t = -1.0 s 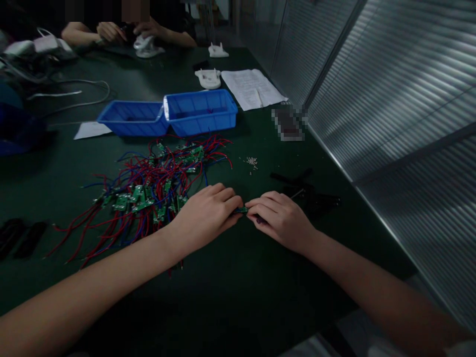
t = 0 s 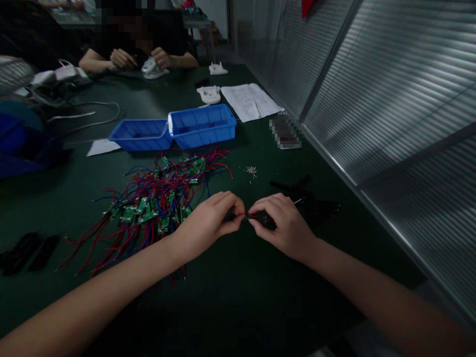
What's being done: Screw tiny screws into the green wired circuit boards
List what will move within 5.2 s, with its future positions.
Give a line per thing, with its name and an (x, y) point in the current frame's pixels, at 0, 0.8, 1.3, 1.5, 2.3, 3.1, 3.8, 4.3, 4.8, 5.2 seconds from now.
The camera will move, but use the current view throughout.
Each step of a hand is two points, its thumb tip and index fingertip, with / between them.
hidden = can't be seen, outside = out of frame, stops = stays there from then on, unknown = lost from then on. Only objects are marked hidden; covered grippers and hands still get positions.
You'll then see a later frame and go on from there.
left hand: (242, 219)/(241, 217) (240, 221)/(237, 219) (237, 228)/(235, 228) (233, 233)/(240, 227) (240, 224)/(240, 221) (243, 214)/(240, 211) (243, 214)/(240, 211) (243, 214)/(240, 211) (243, 214)/(240, 211) (243, 214)/(243, 207)
right hand: (254, 221)/(253, 213) (252, 223)/(249, 218) (252, 223)/(249, 218) (252, 223)/(249, 218) (265, 218)/(261, 223) (260, 165)/(270, 182) (258, 167)/(269, 184) (260, 165)/(270, 182) (257, 169)/(269, 189) (247, 183)/(253, 202)

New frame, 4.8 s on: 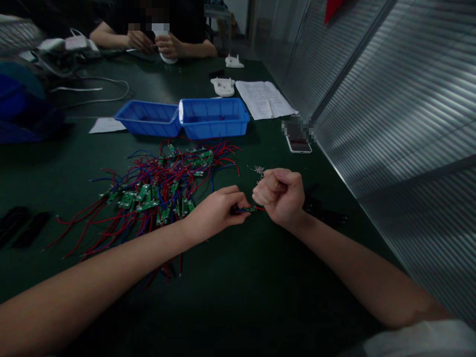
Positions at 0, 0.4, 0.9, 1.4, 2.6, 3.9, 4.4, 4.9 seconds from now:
small purple-handled screwdriver: hidden hidden (266, 193) (272, 193) (276, 206) (271, 205) (277, 208) (278, 218)
green circuit board with red and blue wires: (248, 209) (244, 209) (252, 209) (250, 207) (251, 212) (252, 213) (253, 212) (252, 218)
left hand: (248, 215)/(245, 212) (248, 215)/(248, 207) (242, 239)/(250, 219) (238, 240)/(253, 218) (235, 238)/(255, 222) stops
right hand: (274, 171)/(283, 193) (263, 184)/(266, 205) (266, 186)/(261, 187) (275, 193)/(268, 184) (276, 203)/(273, 191) (278, 200)/(269, 193) (275, 199)/(283, 198) (262, 218)/(272, 207)

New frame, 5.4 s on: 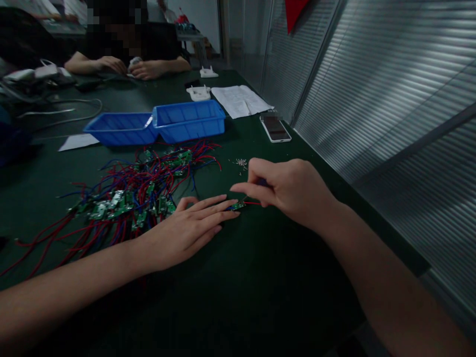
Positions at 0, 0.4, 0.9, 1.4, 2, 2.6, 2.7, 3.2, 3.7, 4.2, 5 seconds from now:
small purple-handled screwdriver: (257, 185) (247, 189) (247, 193) (246, 192) (246, 190) (249, 190) (256, 191) (259, 187) (247, 192) (246, 193) (257, 188)
right hand: (239, 184)/(252, 182) (247, 176)/(246, 174) (249, 182)/(243, 175) (248, 188)/(241, 176) (246, 180)/(244, 176) (239, 187)/(249, 183) (237, 192)/(260, 186) (236, 190)/(257, 185) (239, 187)/(248, 181) (242, 189)/(247, 183) (247, 184)/(256, 176)

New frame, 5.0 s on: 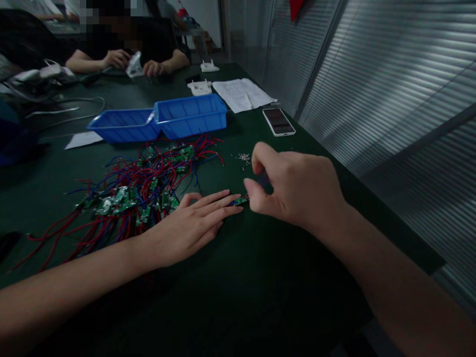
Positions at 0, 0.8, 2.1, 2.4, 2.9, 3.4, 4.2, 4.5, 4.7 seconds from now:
small purple-handled screwdriver: (261, 181) (251, 186) (262, 181) (254, 180) (255, 180) (259, 179) (267, 179) (250, 186) (267, 178)
right hand: (251, 178)/(259, 170) (250, 175)/(246, 168) (238, 181)/(259, 179) (252, 171)/(248, 165) (254, 170)/(250, 162) (260, 168)/(256, 160) (245, 176)/(264, 177) (248, 176)/(247, 173) (244, 176)/(263, 175)

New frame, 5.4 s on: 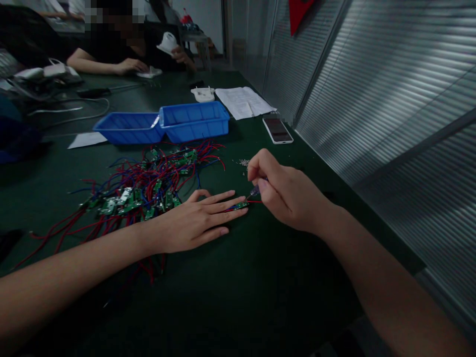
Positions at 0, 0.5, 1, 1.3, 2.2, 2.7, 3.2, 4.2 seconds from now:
small purple-handled screwdriver: (256, 190) (259, 187) (264, 188) (264, 185) (256, 192) stops
left hand: (226, 231)/(249, 212) (226, 231)/(248, 213) (226, 231)/(241, 206) (232, 225)/(239, 210) (239, 211)/(237, 206) stops
right hand: (255, 183)/(252, 178) (259, 179)/(255, 172) (249, 187)/(255, 184) (246, 185)/(258, 185) (257, 183)/(252, 177) (255, 186)/(252, 181) (256, 184)/(252, 179) (248, 195)/(253, 192)

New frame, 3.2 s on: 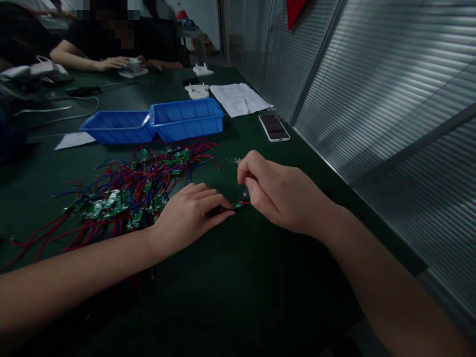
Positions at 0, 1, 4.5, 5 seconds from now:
small purple-handled screwdriver: (246, 193) (249, 194) (288, 174) (288, 175)
right hand: (246, 185)/(243, 180) (237, 197)/(245, 194) (267, 181)/(267, 176) (266, 182)/(266, 177)

